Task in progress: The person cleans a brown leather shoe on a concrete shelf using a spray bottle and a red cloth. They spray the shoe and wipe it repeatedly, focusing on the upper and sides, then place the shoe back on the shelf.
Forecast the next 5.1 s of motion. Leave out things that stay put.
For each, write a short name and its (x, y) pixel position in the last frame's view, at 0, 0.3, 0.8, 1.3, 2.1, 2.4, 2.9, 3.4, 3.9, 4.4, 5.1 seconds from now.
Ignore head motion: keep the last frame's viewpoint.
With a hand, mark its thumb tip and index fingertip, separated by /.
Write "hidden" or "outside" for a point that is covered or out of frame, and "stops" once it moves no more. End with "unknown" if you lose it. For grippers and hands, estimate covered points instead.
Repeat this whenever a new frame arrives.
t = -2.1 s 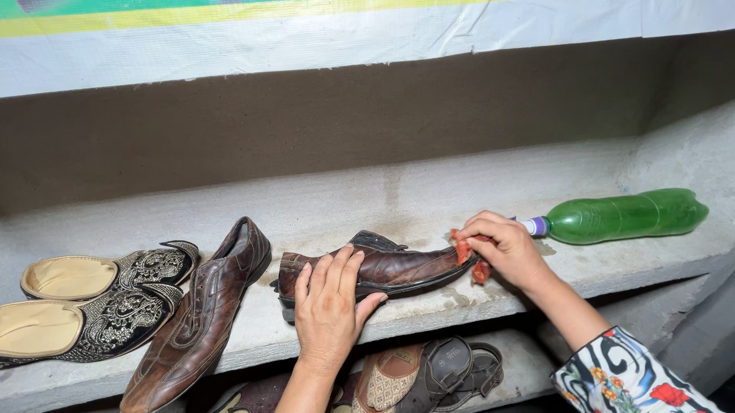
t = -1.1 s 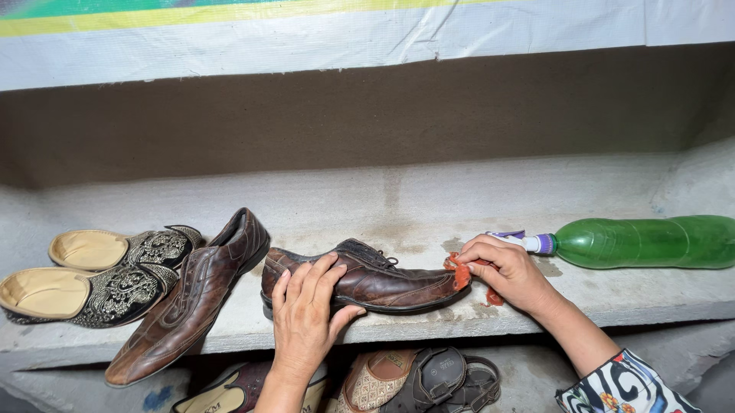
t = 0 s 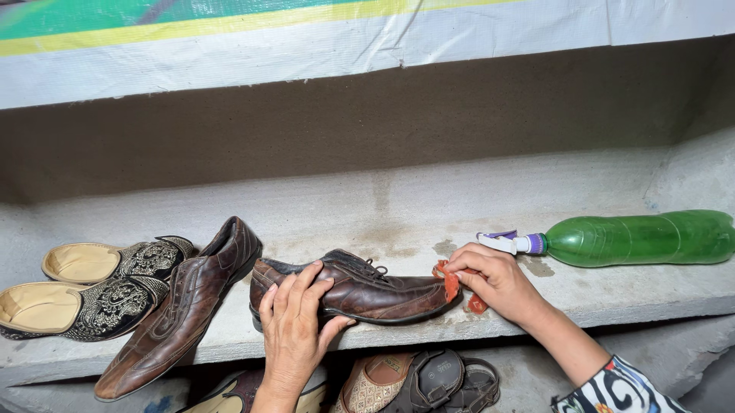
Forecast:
red cloth: (452, 285) (406, 317) (427, 309) (401, 312) (352, 266) (370, 280) (390, 294) (350, 267) (393, 286) (391, 289) (374, 276)
left hand: (351, 323)/(327, 281) (344, 324)/(325, 286) (323, 302)/(318, 275) (341, 264)/(327, 232) (332, 273)/(338, 251) (333, 273)/(338, 251) (334, 270)/(341, 253) (337, 271)/(342, 247) (335, 255)/(340, 244) stops
right hand: (454, 277)/(447, 274) (403, 308)/(398, 309) (434, 299)/(422, 306) (415, 366)/(406, 308) (352, 303)/(357, 258) (380, 338)/(373, 286) (416, 357)/(396, 299) (358, 314)/(345, 256) (426, 364)/(388, 296) (413, 338)/(384, 292) (391, 352)/(368, 285)

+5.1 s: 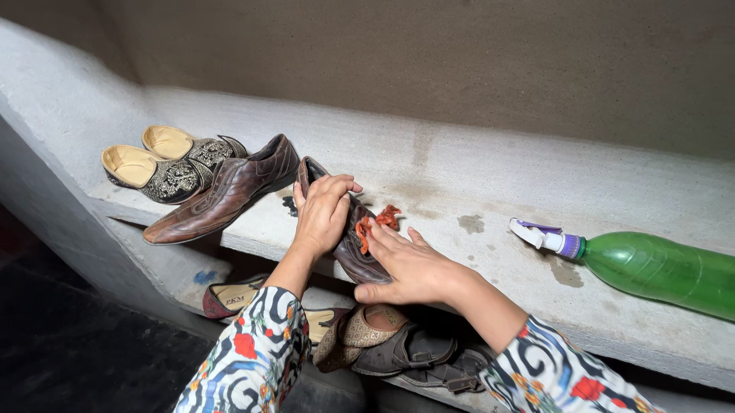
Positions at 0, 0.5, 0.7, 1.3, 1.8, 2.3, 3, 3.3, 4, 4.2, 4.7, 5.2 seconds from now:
red cloth: (374, 226) (372, 237) (361, 227) (360, 225) (373, 239) (356, 219) (407, 257) (395, 240) (404, 242) (416, 252) (376, 226) (406, 244)
left hand: (346, 196)/(357, 190) (345, 191)/(355, 181) (346, 190)/(355, 180) (340, 193)/(350, 177) (339, 192)/(351, 182) stops
right hand: (359, 296)/(372, 235) (374, 301)/(370, 245) (363, 284)/(358, 233) (350, 285)/(354, 228) (371, 300)/(369, 257) (344, 278)/(349, 229) (409, 302)/(405, 277) (383, 297)/(387, 255) (387, 312)/(390, 261) (404, 345)/(402, 272) (363, 298)/(366, 256) (386, 320)/(384, 262)

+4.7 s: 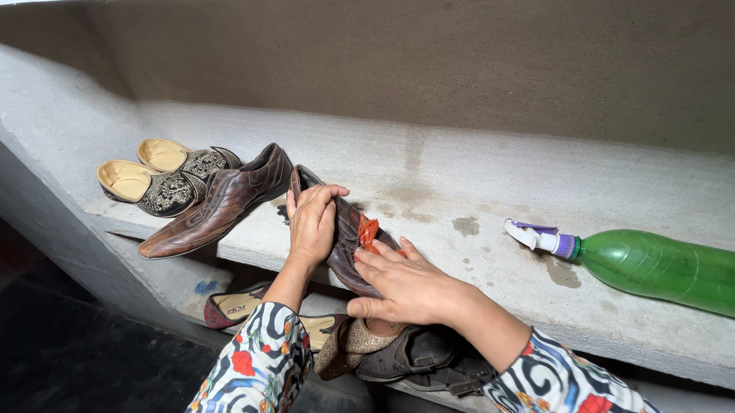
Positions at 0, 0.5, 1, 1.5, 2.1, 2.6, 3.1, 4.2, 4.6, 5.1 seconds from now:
brown leather shoe: (346, 235) (351, 240) (355, 239) (354, 237) (358, 239) (330, 244) (349, 237) (337, 237) stops
red cloth: (367, 233) (397, 250) (475, 325) (497, 307) (488, 315) (495, 313) (442, 287) (350, 211) (351, 219) (394, 238)
left hand: (331, 203)/(344, 194) (330, 201)/(343, 193) (332, 194)/(336, 180) (351, 209)/(315, 193) (357, 214)/(327, 199) (343, 194)/(342, 174) (341, 215)/(344, 195) (327, 222)/(329, 209) stops
right hand: (354, 308)/(360, 263) (379, 329)/(377, 270) (487, 305)/(460, 283) (516, 298)/(497, 274) (505, 305)/(485, 281) (513, 304)/(492, 279) (459, 277)/(448, 244) (315, 285)/(327, 224) (364, 278)/(336, 236) (405, 249)/(382, 231)

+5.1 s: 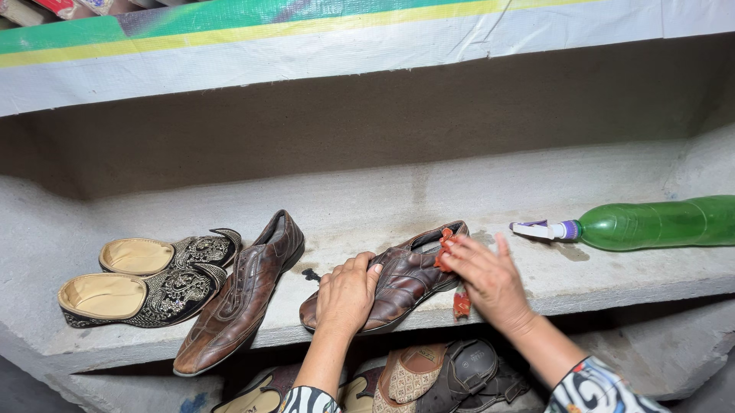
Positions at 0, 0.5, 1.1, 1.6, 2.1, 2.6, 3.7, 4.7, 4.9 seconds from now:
red cloth: (449, 262) (432, 268) (469, 251) (469, 241) (432, 261) (446, 228) hidden (482, 269) (468, 261)
left hand: (378, 264)/(368, 257) (379, 264)/(369, 255) (379, 264)/(368, 255) (403, 279)/(370, 257) (403, 279)/(371, 257) (402, 277)/(370, 254) (403, 277)/(368, 256) (398, 276)/(366, 251) (406, 276)/(379, 239)
right hand: (460, 269)/(439, 258) (441, 287)/(427, 279) (475, 236)/(475, 223) (474, 233)/(476, 226) (436, 284)/(432, 277) (467, 229)/(456, 222) (419, 248)/(411, 250) (493, 238)/(487, 215) (461, 275)/(480, 235)

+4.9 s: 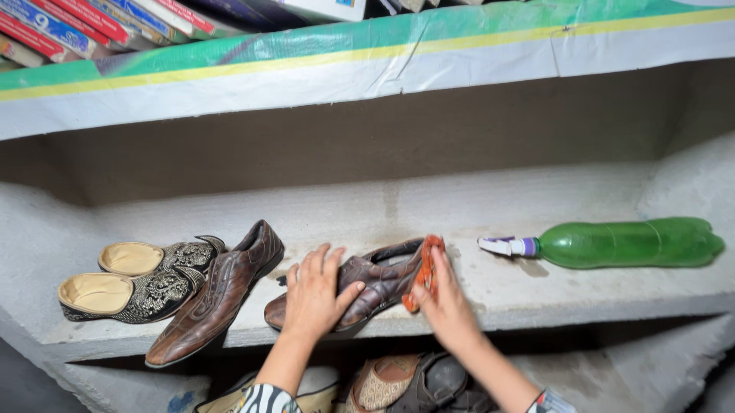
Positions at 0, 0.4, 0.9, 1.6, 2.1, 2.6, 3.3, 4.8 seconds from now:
brown leather shoe: (354, 287) (353, 293) (356, 293) (357, 295) (354, 295) (352, 293) (349, 293) (374, 287)
red cloth: (424, 273) (422, 263) (420, 243) (422, 264) (426, 275) (423, 254) (411, 256) (369, 287)
left hand: (362, 285)/(340, 250) (407, 265)/(397, 243) (411, 272)/(397, 254) (407, 272)/(393, 269) (405, 273)/(393, 270) (403, 270)/(391, 269) (402, 271)/(393, 270) (369, 303)/(364, 288)
right hand: (415, 286)/(437, 249) (402, 292)/(427, 252) (408, 252)/(423, 227) (402, 287)/(428, 244) (417, 222)/(399, 234) (387, 310)/(418, 254) (409, 239)/(422, 217) (391, 300)/(377, 276)

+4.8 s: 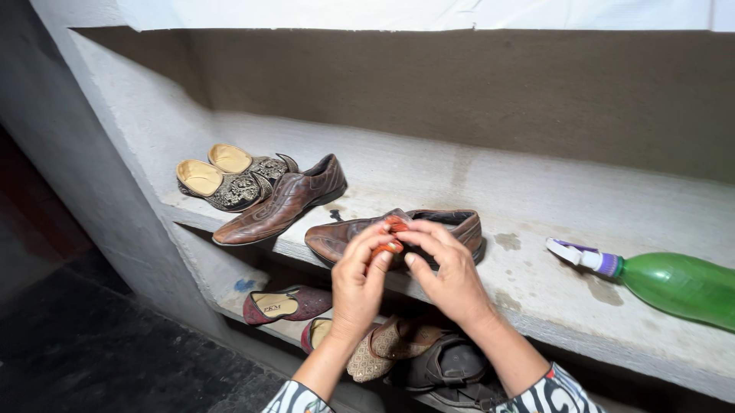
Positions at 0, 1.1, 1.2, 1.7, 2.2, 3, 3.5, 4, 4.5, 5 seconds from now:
red cloth: (392, 236) (356, 218) (352, 225) (354, 221) (350, 219) (360, 218) (344, 235) (352, 236) (353, 231) (340, 255)
left hand: (386, 251)/(387, 236) (356, 231)/(358, 214) (355, 245)/(361, 230) (357, 231)/(351, 210) (354, 229)/(346, 214) (361, 222)/(352, 206) (348, 246)/(345, 239) (349, 237)/(347, 219) (349, 235)/(348, 220) (340, 260)/(340, 244)
right hand: (410, 257)/(404, 230) (390, 245)/(387, 223) (390, 245)/(387, 223) (391, 243)/(387, 222) (393, 243)/(390, 222) (393, 242)/(391, 220) (391, 242)/(389, 223) (388, 245)/(385, 223) stops

